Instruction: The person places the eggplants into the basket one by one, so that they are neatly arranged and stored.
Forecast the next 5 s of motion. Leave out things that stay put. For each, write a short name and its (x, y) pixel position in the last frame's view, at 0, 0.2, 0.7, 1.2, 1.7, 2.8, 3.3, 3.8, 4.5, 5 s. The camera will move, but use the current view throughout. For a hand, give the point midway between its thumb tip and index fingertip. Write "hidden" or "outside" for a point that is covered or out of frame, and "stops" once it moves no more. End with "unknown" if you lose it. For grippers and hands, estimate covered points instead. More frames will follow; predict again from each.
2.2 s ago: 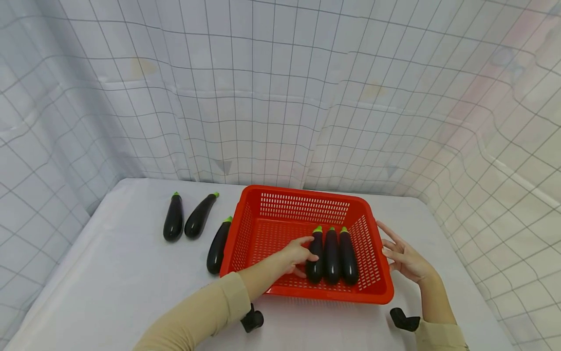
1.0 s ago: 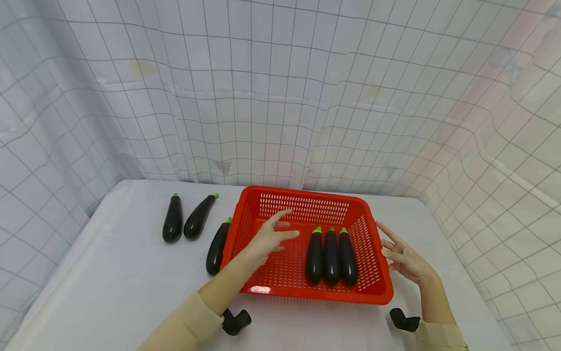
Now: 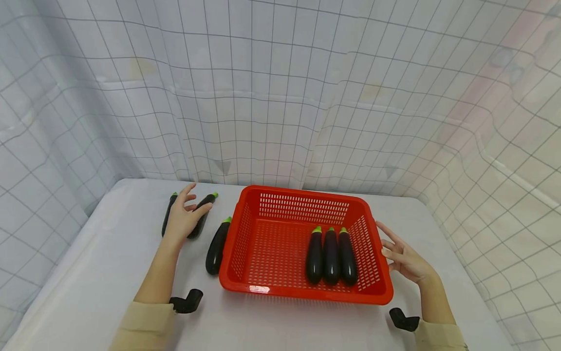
dark purple eggplant: (168, 214) (168, 214) (168, 214) (168, 214) (173, 218) (177, 210) (193, 203) (220, 201) (262, 219) (283, 226)
left hand: (193, 192) (178, 194) (166, 197) (165, 204) (165, 207) (163, 200) (178, 193) (206, 192) (253, 211) (274, 218)

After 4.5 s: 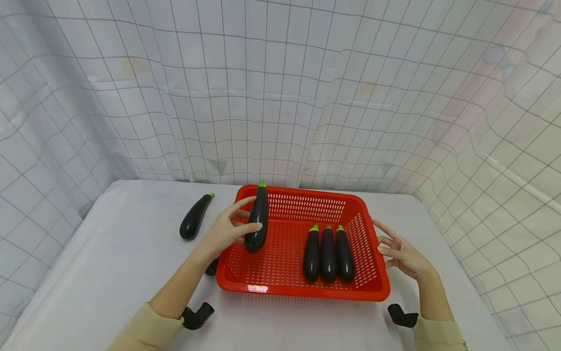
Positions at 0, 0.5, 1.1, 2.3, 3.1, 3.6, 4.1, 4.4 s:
dark purple eggplant: (258, 218) (279, 225) (294, 233) (295, 247) (295, 251) stops
left hand: (250, 210) (271, 217) (286, 225) (289, 238) (289, 242) (288, 240) (285, 223) (277, 211)

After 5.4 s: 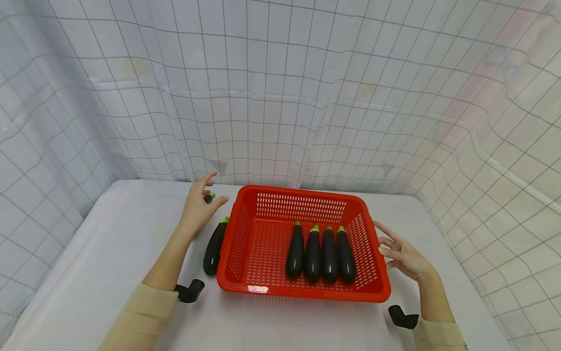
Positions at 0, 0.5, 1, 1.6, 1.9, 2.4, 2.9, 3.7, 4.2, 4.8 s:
dark purple eggplant: (207, 200) (207, 200) (207, 200) (207, 200) (197, 217) (197, 221) (199, 216) (213, 201) (234, 207) (257, 215)
left hand: (213, 184) (193, 190) (183, 199) (185, 203) (187, 206) (190, 210) (190, 208) (202, 193) (225, 199) (249, 209)

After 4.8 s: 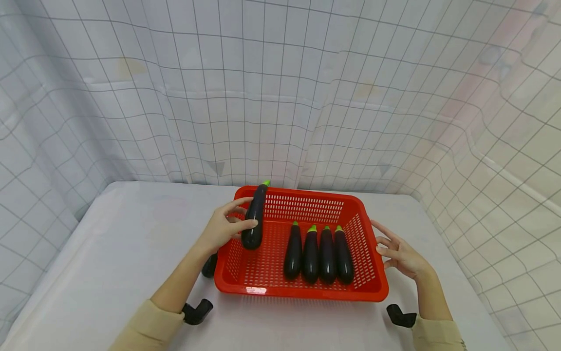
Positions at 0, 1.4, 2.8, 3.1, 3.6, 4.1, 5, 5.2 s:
dark purple eggplant: (254, 216) (276, 239) (276, 248) stops
left hand: (246, 210) (270, 232) (268, 240) (269, 241) (270, 239) (266, 223) (213, 201) (204, 206)

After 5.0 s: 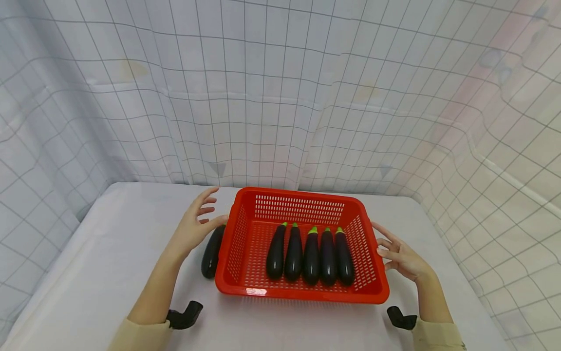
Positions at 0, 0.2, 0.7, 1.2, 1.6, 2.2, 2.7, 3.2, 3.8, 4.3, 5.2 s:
dark purple eggplant: (212, 251) (212, 251) (212, 251) (212, 251) (212, 250) (210, 249) (203, 245) (204, 229) (220, 217) (238, 218) (262, 233)
left hand: (214, 201) (205, 206) (203, 224) (208, 232) (209, 235) (204, 236) (196, 233) (196, 218) (213, 207) (230, 209) (257, 223)

